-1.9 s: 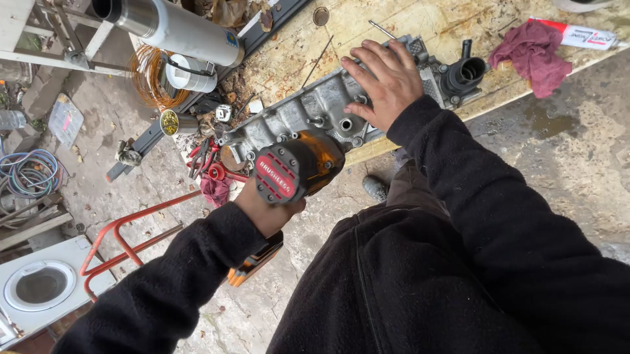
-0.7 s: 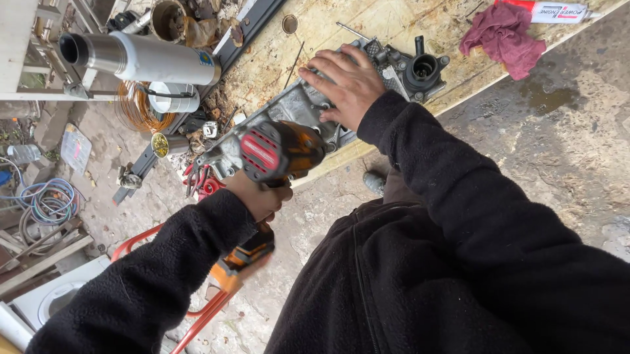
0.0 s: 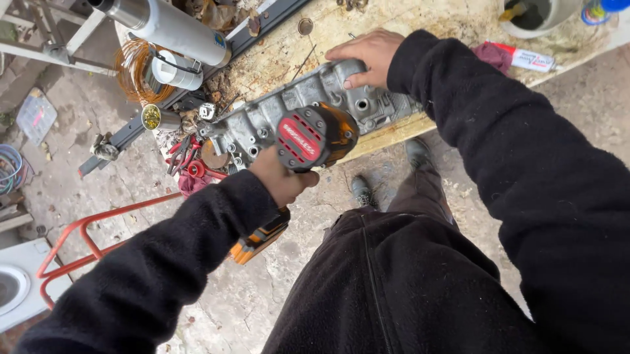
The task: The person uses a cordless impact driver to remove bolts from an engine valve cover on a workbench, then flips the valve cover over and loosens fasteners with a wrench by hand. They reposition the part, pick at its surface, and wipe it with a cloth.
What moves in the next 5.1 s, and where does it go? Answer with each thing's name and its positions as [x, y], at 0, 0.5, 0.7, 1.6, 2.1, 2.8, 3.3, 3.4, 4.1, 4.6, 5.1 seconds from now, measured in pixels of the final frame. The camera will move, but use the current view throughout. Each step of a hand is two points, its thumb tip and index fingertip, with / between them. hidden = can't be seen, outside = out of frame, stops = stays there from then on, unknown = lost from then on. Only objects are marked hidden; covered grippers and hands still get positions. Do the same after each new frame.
orange and black cordless impact driver: [310, 143] [317, 148] [323, 160] [322, 163] [309, 128] [335, 89] [326, 92] [329, 90] [314, 82] [231, 140] [188, 178]
grey metal engine valve cover: [305, 106] [310, 109] [309, 113] [307, 115] [322, 95] [347, 126] [352, 124] [351, 124] [345, 116] [320, 112] [306, 113]
metal socket: hidden hidden hidden hidden [368, 88] hidden hidden hidden hidden [302, 94] [253, 120]
left hand: [315, 179]/[314, 160] [327, 181]/[323, 172] [324, 187]/[322, 172] [342, 188]/[337, 184] [335, 157]/[330, 162] [331, 129]/[326, 118] [332, 132]/[327, 114] [335, 130]/[333, 113] [340, 121]/[336, 119] [269, 172]/[267, 157] [230, 198]/[227, 179]
right hand: [349, 88]/[329, 57] [351, 87]/[326, 70] [348, 88]/[324, 73] [348, 86]/[323, 71] [354, 72]/[338, 70] [349, 76]/[345, 70] [347, 77]/[345, 71] [347, 78]/[345, 72] [363, 72]/[345, 72] [349, 83]/[340, 75] [352, 116]/[352, 66]

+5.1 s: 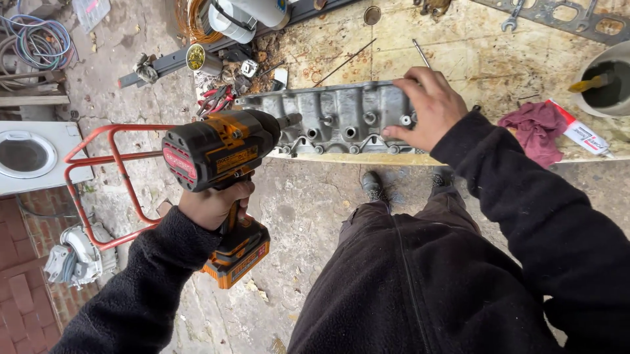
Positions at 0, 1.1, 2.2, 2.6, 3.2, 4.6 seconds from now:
orange and black cordless impact driver: [219, 159] [232, 125] [187, 143] [182, 141] [192, 134] [192, 154]
metal socket: [291, 120] hidden hidden [243, 128] [250, 130] hidden
left hand: [250, 188]/[253, 169] [239, 164]/[233, 163] [213, 173]/[214, 166] [207, 172]/[210, 161] [208, 166]/[207, 164] [214, 183]/[215, 176]
right hand: [388, 136]/[405, 85] [394, 129]/[397, 122] stops

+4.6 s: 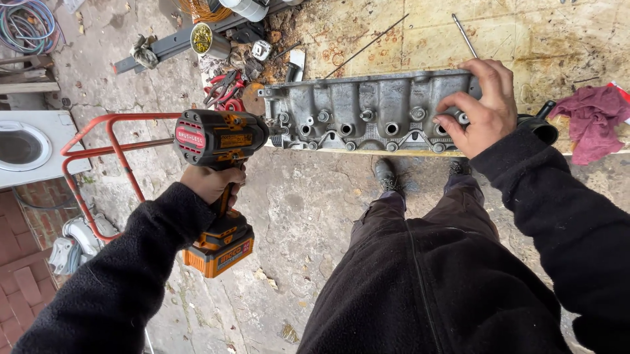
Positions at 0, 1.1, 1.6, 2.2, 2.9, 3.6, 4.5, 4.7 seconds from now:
orange and black cordless impact driver: [219, 146] [230, 166] [256, 166] [258, 165] [292, 176] [303, 165] [336, 173] [340, 171]
metal socket: hidden [290, 145] [309, 146] [310, 143] [347, 147] [350, 147] [395, 148] [401, 146]
left hand: [242, 177]/[243, 170] [253, 198]/[254, 186] [275, 196]/[276, 189] [283, 194]/[282, 184] [311, 206]/[309, 197] [301, 191]/[301, 172] [348, 209]/[347, 193] [352, 206]/[349, 200]

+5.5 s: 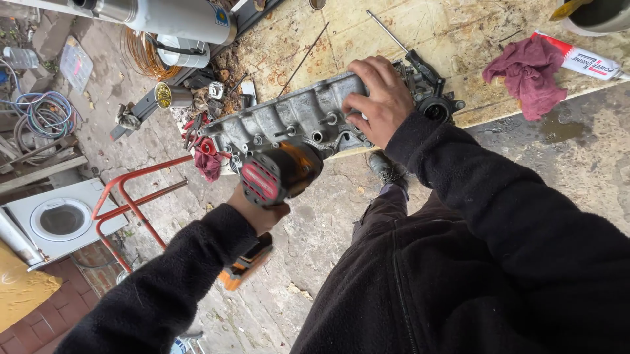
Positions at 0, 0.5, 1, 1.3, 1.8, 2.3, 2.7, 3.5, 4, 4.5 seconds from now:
orange and black cordless impact driver: [279, 177] [297, 190] [323, 178] [337, 181] [336, 186] [303, 164] [315, 150] [329, 113] [291, 128] [206, 172]
grey metal engine valve cover: [313, 116] [309, 120] [312, 122] [308, 124] [315, 123] [312, 113] [332, 100] [363, 129] [354, 124] [315, 120]
metal socket: [328, 152] [348, 155] hidden hidden hidden hidden hidden hidden [371, 100] [264, 127]
left hand: [285, 209]/[287, 188] [307, 222]/[310, 192] [327, 212]/[327, 196] [314, 205]/[303, 193] [333, 212]/[334, 198] [321, 207]/[327, 175] [332, 194]/[335, 167] [336, 160]/[329, 158] [322, 174]/[318, 164] [242, 200]/[240, 188]
right hand: [350, 118]/[356, 109] [350, 119]/[355, 112] [349, 123]/[353, 115] [349, 123]/[352, 115] [351, 121]/[356, 112] [360, 76]/[357, 69] [371, 62]/[358, 64] [378, 92]/[356, 71] [377, 94]/[355, 78] [356, 130]/[356, 90]

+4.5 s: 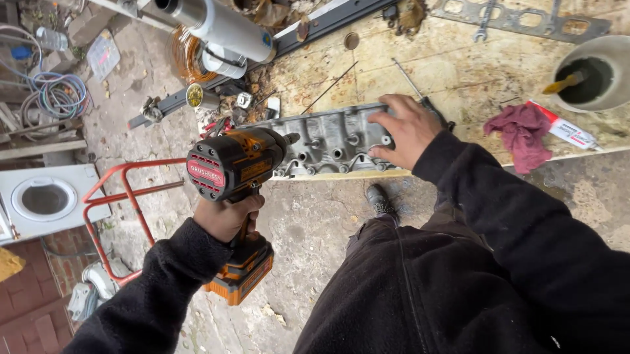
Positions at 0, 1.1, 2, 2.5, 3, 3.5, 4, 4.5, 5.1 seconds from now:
orange and black cordless impact driver: [233, 171] [232, 171] [189, 175] [186, 175] [189, 162] [198, 175] [194, 185] [194, 194] [212, 312]
metal socket: [292, 139] hidden [242, 149] [242, 156] [244, 156] [250, 158] [247, 162] [243, 161] [210, 247]
left hand: [261, 202]/[261, 191] [259, 201]/[254, 199] [222, 197]/[222, 182] [217, 197]/[218, 180] [213, 192]/[217, 178] [224, 201]/[224, 192] [222, 210]/[220, 206] [227, 207]/[224, 196] [250, 298]/[239, 287]
right hand: [371, 155]/[375, 119] [363, 153]/[375, 121] [361, 151]/[374, 121] [362, 153]/[373, 123] [363, 155]/[375, 125] [362, 155]/[376, 125] [361, 156]/[375, 128] [360, 154]/[372, 124] [362, 161]/[377, 104]

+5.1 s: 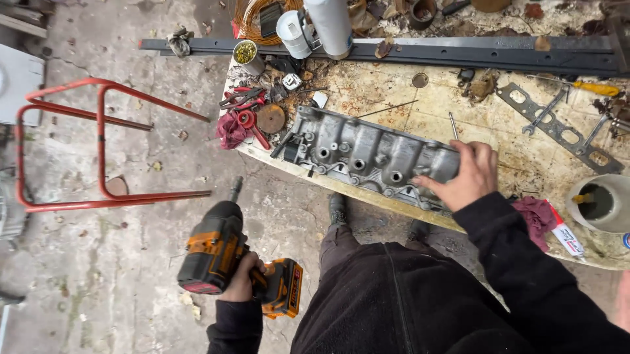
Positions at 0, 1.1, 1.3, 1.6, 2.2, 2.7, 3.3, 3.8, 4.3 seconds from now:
orange and black cordless impact driver: [217, 251] [230, 217] [220, 233] [232, 250] [248, 114] [265, 117] [257, 114] [260, 92] [260, 92]
grey metal engine valve cover: [389, 160] [404, 161] stops
metal socket: [236, 188] [269, 168] [276, 181] [280, 187] [289, 201] [277, 176] [302, 155] hidden hidden
left hand: [252, 255]/[245, 240] [254, 234]/[249, 215] [245, 244]/[243, 226] [249, 253]/[250, 247] [224, 175]/[236, 169] [262, 116]/[277, 116] [251, 135]/[240, 107] [251, 209]/[252, 203] [360, 155]/[358, 149]
right hand: [419, 184]/[458, 145] [374, 179]/[393, 130] [262, 201]/[248, 167] [298, 179]/[286, 172] [280, 204]/[287, 195] [268, 179]/[275, 172] [298, 156]/[308, 151] [283, 191]/[290, 186] [455, 154]/[466, 138]

